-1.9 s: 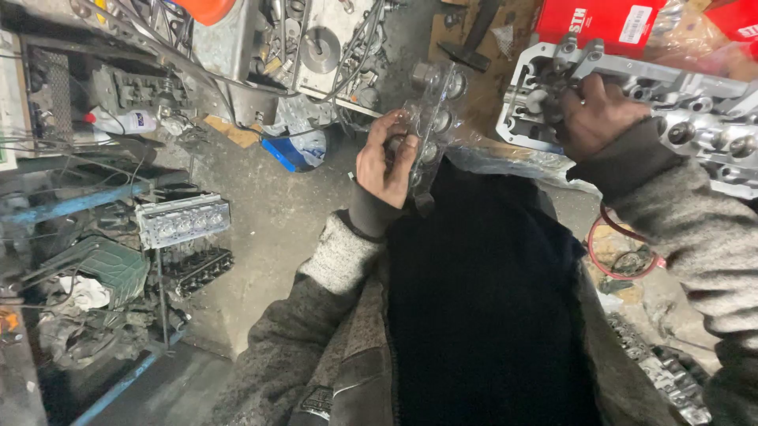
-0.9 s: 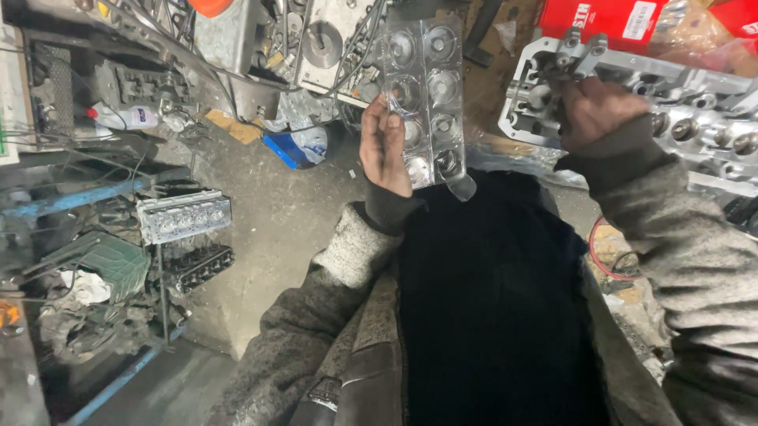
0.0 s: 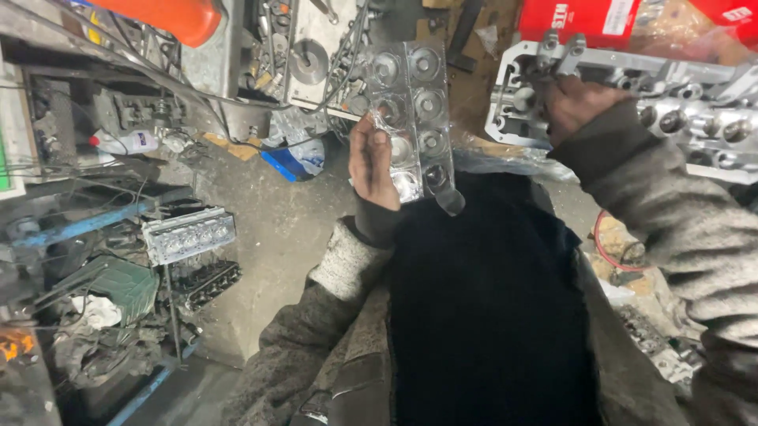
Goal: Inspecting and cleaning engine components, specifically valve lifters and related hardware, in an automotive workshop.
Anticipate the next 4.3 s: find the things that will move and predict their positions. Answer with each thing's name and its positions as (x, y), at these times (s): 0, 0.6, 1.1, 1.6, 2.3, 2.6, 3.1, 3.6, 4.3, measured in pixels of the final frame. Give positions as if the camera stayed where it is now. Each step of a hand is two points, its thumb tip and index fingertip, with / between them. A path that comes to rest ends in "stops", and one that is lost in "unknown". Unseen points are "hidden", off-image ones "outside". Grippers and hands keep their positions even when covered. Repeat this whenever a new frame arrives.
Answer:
clear plastic tray of valve lifters: (410, 122) (416, 116) (417, 121) (421, 124) (436, 121) (426, 120) (447, 128) (475, 134) (484, 164)
left hand: (380, 137)/(377, 112) (386, 132)/(381, 107) (388, 133)/(382, 107) (390, 134)/(385, 108) (395, 137)/(393, 106) (388, 135)/(385, 106) (391, 141)/(402, 109) (414, 139)/(434, 112) (455, 150)/(467, 137)
right hand: (557, 119)/(544, 85) (551, 113)/(549, 78) (542, 112)/(540, 85) (538, 122)/(538, 97) (436, 210)/(479, 139) (460, 181)/(484, 146) (461, 168)/(470, 130) (501, 135)/(567, 89) (476, 174)/(465, 155)

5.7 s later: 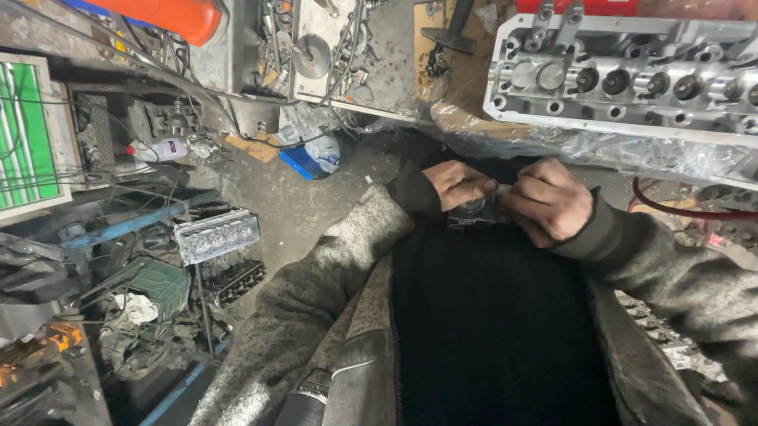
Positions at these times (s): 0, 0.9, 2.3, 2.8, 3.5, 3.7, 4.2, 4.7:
clear plastic tray of valve lifters: (481, 204) (482, 200) (474, 195) (469, 194) (477, 188) (478, 188) (478, 182) (482, 182)
left hand: (491, 189)/(496, 192) (479, 179)/(479, 173) (490, 180)/(499, 179) (478, 172)/(484, 168) (481, 182)/(487, 173) (488, 185)/(494, 165) (492, 184)/(507, 171) (494, 176)/(496, 157)
right hand: (514, 213)/(500, 198) (517, 206)/(502, 187) (497, 206)/(491, 195) (502, 203)/(489, 192) (505, 188)/(499, 172) (523, 198)/(485, 183) (521, 207)/(505, 197) (535, 206)/(509, 191)

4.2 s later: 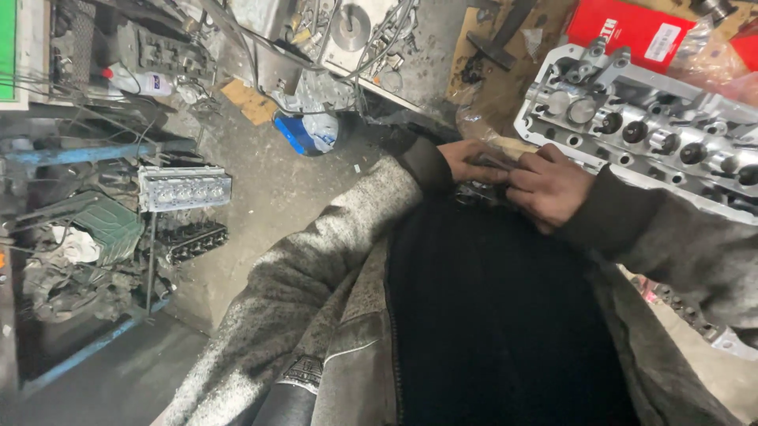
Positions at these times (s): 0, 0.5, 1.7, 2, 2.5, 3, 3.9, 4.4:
clear plastic tray of valve lifters: (488, 178) (491, 178) (508, 190) (508, 194) (512, 198) (521, 188) (464, 157) (455, 133)
left hand: (502, 180)/(516, 171) (503, 173)/(505, 157) (504, 187)/(513, 174) (505, 194)/(514, 181) (511, 200)/(517, 187) (520, 192)/(524, 175) (454, 180)/(436, 152) (466, 210)/(408, 126)
right hand: (527, 207)/(513, 195) (541, 208)/(518, 190) (543, 199)/(532, 179) (539, 204)/(531, 187) (536, 215)/(532, 196) (550, 200)/(539, 179) (474, 170)/(466, 189) (483, 147)/(458, 118)

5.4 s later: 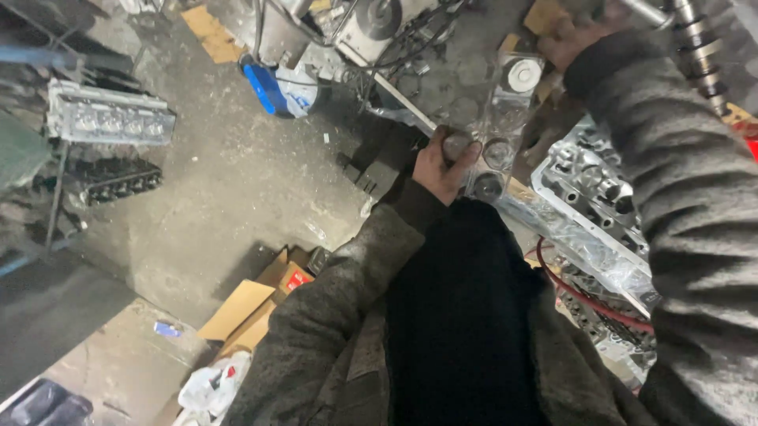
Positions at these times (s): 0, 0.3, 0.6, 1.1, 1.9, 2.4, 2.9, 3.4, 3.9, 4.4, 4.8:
clear plastic tray of valve lifters: (483, 124) (493, 119) (478, 119) (478, 114) (460, 120) (463, 127) (440, 122) (435, 120) (421, 129) (469, 112) (553, 162)
dark steel hammer: (557, 80) (566, 71) (639, 62) (596, 170) (611, 197) (580, 230) (512, 200) (521, 160) (509, 111) (513, 130) hidden
left hand: (479, 147)/(464, 135) (485, 142)/(461, 126) (476, 143)/(453, 123) (478, 137)/(447, 121) (461, 145)/(440, 127) (459, 153)/(441, 131) (446, 142)/(424, 133) (443, 136)/(418, 132) (427, 153)/(408, 146) (460, 137)/(439, 115) (531, 185)/(509, 151)
right hand: (572, 98)/(546, 37) (586, 60)/(588, 39) (625, 108)/(632, 114) (554, 182)/(572, 174) (564, 202)/(570, 195) (553, 234)/(559, 215) (500, 215)/(511, 201) (513, 174)/(505, 176) (492, 144)/(488, 153) (636, 224)/(551, 201) outside/(722, 322)

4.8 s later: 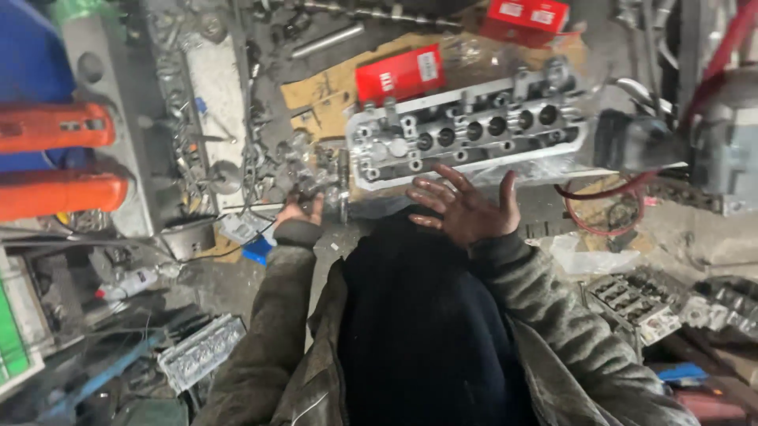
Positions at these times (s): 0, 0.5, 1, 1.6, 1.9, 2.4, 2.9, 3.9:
clear plastic tray of valve lifters: (313, 175) (358, 21) stops
left hand: (321, 198)/(297, 193) (527, 102)/(517, 90) outside (338, 75)/(304, 113) (305, 213)/(285, 236) (272, 395)/(269, 400) outside outside
right hand: (518, 173)/(435, 164) outside/(675, 101) outside outside/(284, 40) (221, 107)/(242, 166) (156, 272)/(194, 309) (164, 357)/(204, 371) outside

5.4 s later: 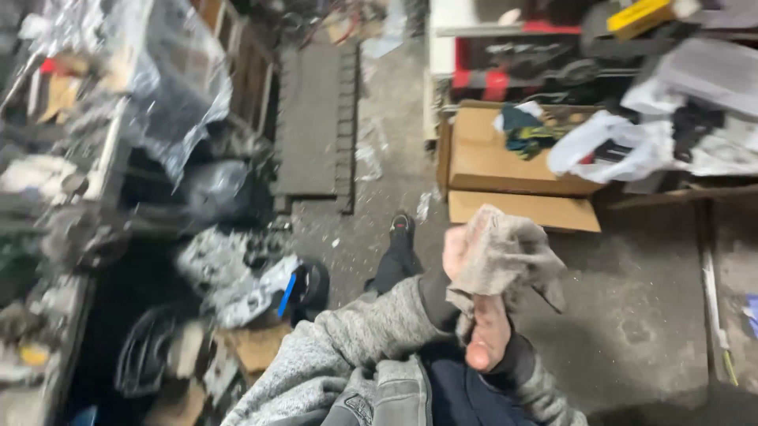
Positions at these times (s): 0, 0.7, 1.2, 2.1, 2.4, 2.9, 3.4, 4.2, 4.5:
gray-beige cloth rag: (503, 257) (244, 408) outside (256, 264) (304, 286) (272, 292) (292, 318) (254, 294) (245, 294)
left hand: (481, 218)/(506, 229) outside/(318, 394) outside/(322, 392) (239, 280)/(235, 279) (297, 276)/(287, 280) (304, 318)/(269, 311) (313, 315)/(295, 308) (252, 327)/(214, 306) (235, 301)/(213, 289)
right hand: (468, 369)/(467, 265) (304, 382)/(276, 370) outside/(245, 421) (295, 317)/(288, 316) (333, 295)/(310, 299) (341, 303)/(311, 313) (322, 341)/(291, 356) (299, 347)/(228, 339) (326, 360)/(244, 319)

